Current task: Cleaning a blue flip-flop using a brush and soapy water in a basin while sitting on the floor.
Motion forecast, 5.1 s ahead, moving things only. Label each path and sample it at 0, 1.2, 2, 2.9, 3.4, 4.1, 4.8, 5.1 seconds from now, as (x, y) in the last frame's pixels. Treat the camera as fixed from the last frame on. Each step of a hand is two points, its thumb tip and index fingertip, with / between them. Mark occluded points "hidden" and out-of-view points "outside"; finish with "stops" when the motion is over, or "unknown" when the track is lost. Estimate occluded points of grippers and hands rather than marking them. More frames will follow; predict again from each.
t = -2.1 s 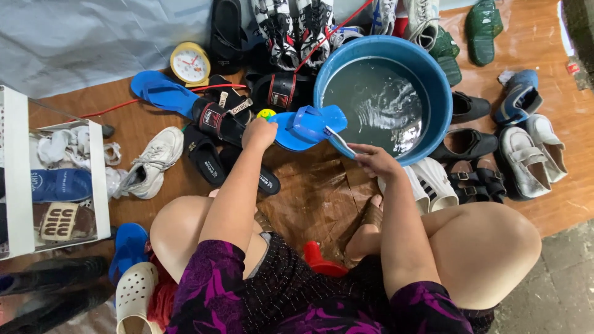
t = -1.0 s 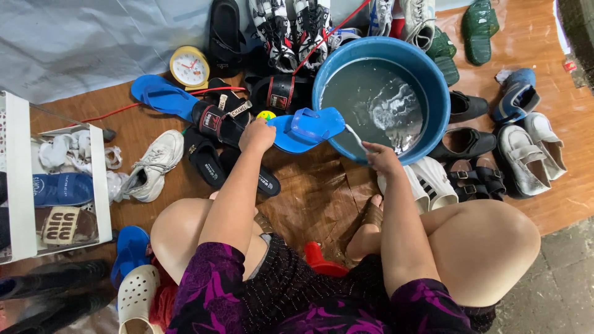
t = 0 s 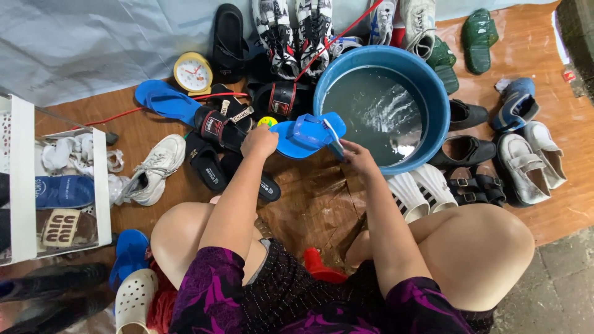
blue flip-flop: (307, 135) (308, 137) (308, 136) (311, 136) (329, 130) (336, 126) (342, 127) (331, 134)
white and purple toothbrush: (335, 135) (367, 143) (351, 138) (374, 130) (306, 104) (294, 98) (299, 67) (331, 55)
yellow dish soap bottle: (266, 122) (266, 122) (266, 122) (266, 122) (266, 122) (269, 119) (248, 91) (277, 11)
left hand: (273, 132)/(266, 130) (274, 133)/(265, 135) (275, 135)/(266, 137) (276, 141)/(269, 143) (284, 152)/(280, 156) (296, 153)/(294, 156) (302, 153)/(298, 155) (301, 152)/(296, 153)
right hand: (341, 151)/(339, 141) (377, 157)/(373, 147) (360, 155)/(354, 143) (370, 143)/(369, 132) (287, 135)/(296, 111) (271, 135)/(290, 107) (269, 111)/(287, 88) (337, 47)/outside

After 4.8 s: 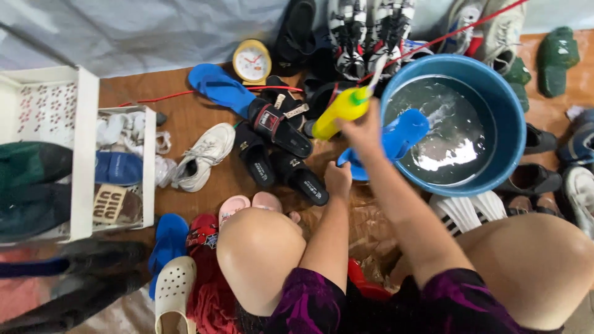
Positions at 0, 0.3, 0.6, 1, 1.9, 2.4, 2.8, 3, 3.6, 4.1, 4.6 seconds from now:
blue flip-flop: (392, 142) (383, 150) (380, 154) (378, 157) (386, 160) (392, 150) (391, 150) (392, 150) (388, 156) stops
white and purple toothbrush: (374, 82) (417, 76) (470, 68) (430, 116) (404, 121) (409, 124) (404, 130) (405, 130) (414, 123) stops
yellow dish soap bottle: (340, 112) (484, 63) (540, 131) (521, 142) (490, 136) (486, 148) (480, 150) (482, 150) (502, 141) stops
left hand: (345, 163)/(339, 164) (349, 165)/(341, 164) (347, 169)/(342, 168) (349, 169)/(332, 164) (372, 170)/(381, 156) (391, 166)/(388, 151) (387, 166)/(387, 156) (387, 167)/(386, 159) (379, 174)/(367, 151) (374, 176)/(365, 154) (372, 177)/(363, 154)
right hand: (333, 123)/(356, 102) (456, 80)/(529, 16) (465, 134)/(468, 91) (459, 153)/(445, 133) (438, 150)/(420, 134) (435, 161)/(423, 139) (431, 164)/(418, 144) (431, 165)/(418, 145) (444, 155)/(427, 137) (447, 154)/(429, 136) (449, 153)/(429, 134)

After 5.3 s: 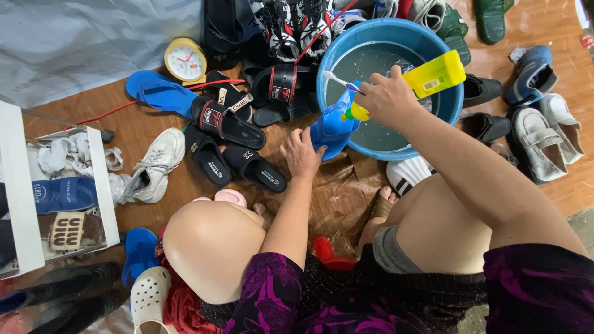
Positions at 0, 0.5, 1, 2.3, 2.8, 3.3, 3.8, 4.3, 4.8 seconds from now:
blue flip-flop: (333, 125) (333, 125) (333, 125) (333, 125) (333, 126) (331, 127) (339, 123) (347, 113) (344, 115)
white and purple toothbrush: (346, 84) (351, 84) (350, 84) (347, 86) (347, 86) (347, 85) (352, 80) (384, 54) (382, 70)
yellow dish soap bottle: (410, 85) (413, 87) (412, 86) (411, 84) (411, 84) (410, 85) (418, 82) (437, 96) (441, 94)
left hand: (324, 148)/(307, 129) (323, 147)/(306, 130) (323, 146)/(305, 130) (322, 146)/(304, 130) (324, 147)/(304, 130) (317, 145)/(304, 139) (323, 132)/(312, 123) (318, 134)/(312, 121) (316, 135)/(309, 124)
right hand: (382, 112)/(362, 95) (385, 112)/(365, 96) (385, 112)/(366, 96) (384, 111)/(364, 96) (384, 111)/(363, 96) (383, 111)/(363, 96) (386, 107)/(370, 93) (393, 87)/(397, 76) (393, 102)/(393, 87)

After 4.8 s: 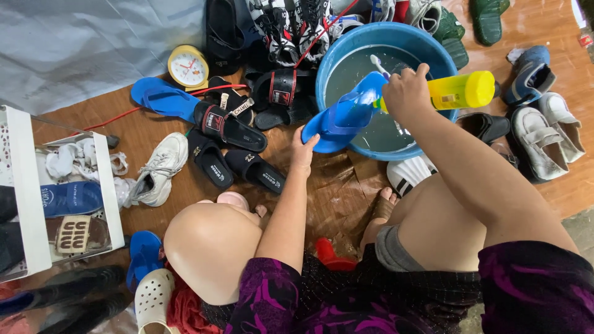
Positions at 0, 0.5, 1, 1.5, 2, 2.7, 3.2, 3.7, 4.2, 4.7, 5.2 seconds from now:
blue flip-flop: (345, 116) (343, 125) (355, 118) (354, 120) (330, 125) (319, 130) (321, 127) (322, 125) (323, 125) (324, 124) (326, 118)
white and purple toothbrush: (382, 71) (366, 16) (275, 82) (292, 93) (363, 126) (333, 139) (342, 131) (337, 128) (332, 136) (334, 134) (344, 146)
yellow dish soap bottle: (441, 94) (351, 65) (274, 118) (240, 146) stops
left hand: (318, 136)/(311, 126) (322, 139)/(311, 135) (324, 139)/(318, 136) (325, 138)/(322, 138) (301, 134)/(297, 136) (284, 137)/(282, 141) (283, 141)/(281, 145) (283, 143)/(281, 148) (285, 144)/(283, 148) (288, 143)/(287, 148) (295, 137)/(293, 141)
right hand: (394, 103)/(394, 88) (346, 82)/(360, 39) (278, 133)/(276, 102) (301, 135)/(291, 110) (374, 146)/(369, 130) (351, 153)/(343, 143) (358, 147)/(350, 143) (354, 145)/(346, 144) (349, 152)/(346, 150) (354, 152)/(349, 152) (363, 158)/(354, 147)

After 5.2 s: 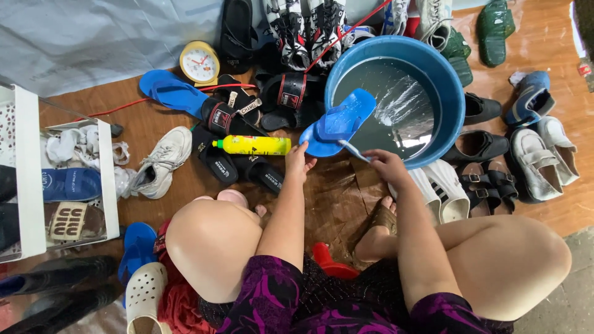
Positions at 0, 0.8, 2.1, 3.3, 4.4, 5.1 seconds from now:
white and purple toothbrush: (355, 152) (358, 151) (323, 152) (351, 130) (349, 127) (324, 154)
left hand: (306, 140)/(303, 144) (305, 136)/(304, 144) (300, 138)/(305, 146) (290, 137)/(292, 147) (296, 136)/(298, 144) (299, 135)/(302, 143)
right hand: (373, 165)/(364, 153) (368, 165)/(362, 152) (337, 168)/(332, 159) (372, 146)/(362, 136) (365, 146)/(357, 132) (342, 171)/(333, 159)

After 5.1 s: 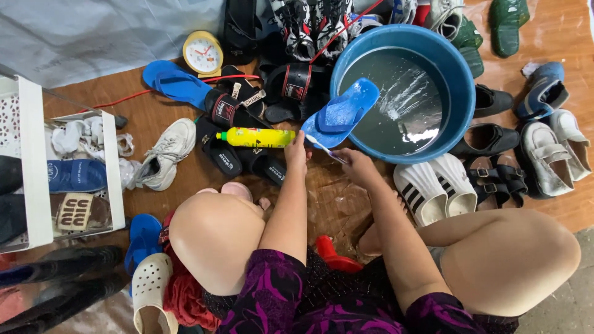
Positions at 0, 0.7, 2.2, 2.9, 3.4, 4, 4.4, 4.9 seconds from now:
blue flip-flop: (341, 114) (340, 117) (320, 119) (324, 118) stops
white and purple toothbrush: (327, 150) (358, 144) (349, 129) (354, 117) (372, 129) (363, 133) (371, 125) (358, 124)
left hand: (301, 131)/(305, 139) (304, 125)/(305, 134) (283, 125)/(281, 129) (290, 128)/(286, 133) stops
right hand: (345, 168)/(336, 155) (367, 160)/(360, 146) (362, 153)/(355, 139) (362, 138)/(357, 125) (378, 150)/(374, 138) (379, 157)/(373, 142) (375, 148)/(371, 134) (370, 145)/(363, 132)

